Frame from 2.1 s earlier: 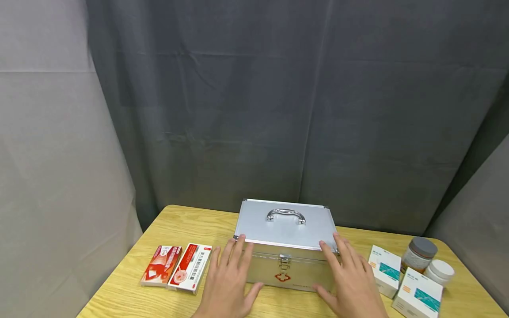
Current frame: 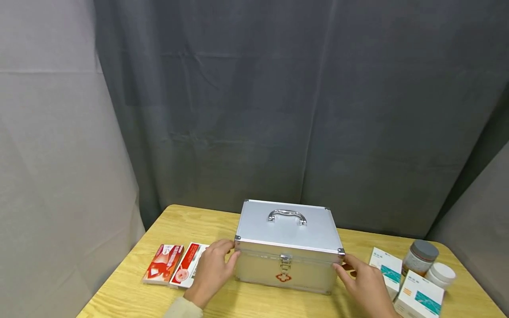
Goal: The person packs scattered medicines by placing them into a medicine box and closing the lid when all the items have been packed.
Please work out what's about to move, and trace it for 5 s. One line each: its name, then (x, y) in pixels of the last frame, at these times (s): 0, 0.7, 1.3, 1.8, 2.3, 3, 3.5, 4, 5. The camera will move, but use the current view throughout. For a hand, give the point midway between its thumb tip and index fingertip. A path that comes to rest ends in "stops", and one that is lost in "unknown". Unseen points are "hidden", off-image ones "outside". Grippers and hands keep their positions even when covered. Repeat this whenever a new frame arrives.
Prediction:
silver medicine box lid: (287, 227) (287, 228) (287, 228) (287, 227) (288, 226) (288, 224) (289, 221) (289, 218) (291, 215)
left hand: (246, 246) (246, 246) (246, 247) (246, 246) (245, 244) (246, 239) (246, 234) (246, 227) (247, 218)
right hand: (341, 259) (341, 262) (340, 263) (341, 262) (341, 259) (342, 253) (343, 246) (343, 241) (345, 231)

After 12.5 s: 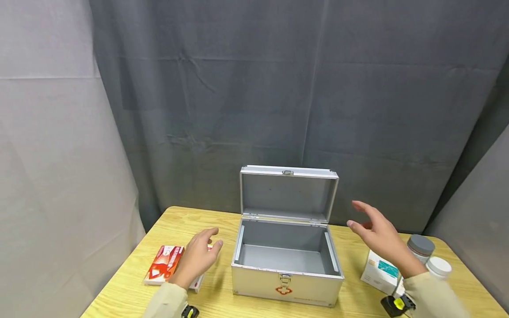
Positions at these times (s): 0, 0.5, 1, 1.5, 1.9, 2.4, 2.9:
left hand: (230, 233) (249, 240) (253, 246) stops
right hand: (354, 210) (373, 230) (404, 239) (419, 243) (431, 246) (422, 228) (420, 224)

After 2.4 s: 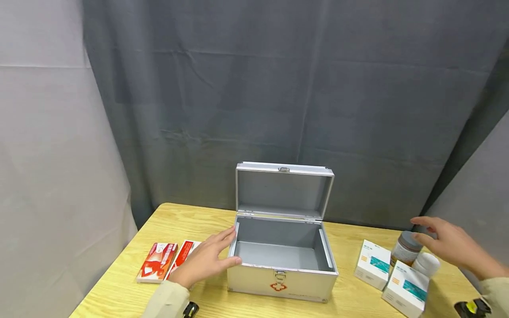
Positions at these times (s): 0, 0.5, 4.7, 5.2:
right hand: (414, 226) (412, 221) (410, 236) (409, 236)

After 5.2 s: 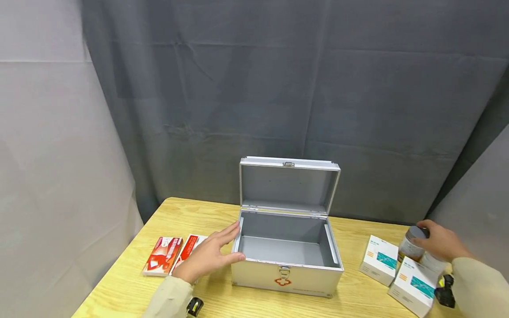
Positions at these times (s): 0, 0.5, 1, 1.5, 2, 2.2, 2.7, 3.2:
pill jar with grey cap: (414, 243) (414, 241) (413, 240) (413, 230) (394, 225) (386, 223) (366, 220) (350, 214)
right hand: (418, 232) (419, 230) (419, 226) (421, 217) (398, 213) (390, 211) (370, 207) (357, 201)

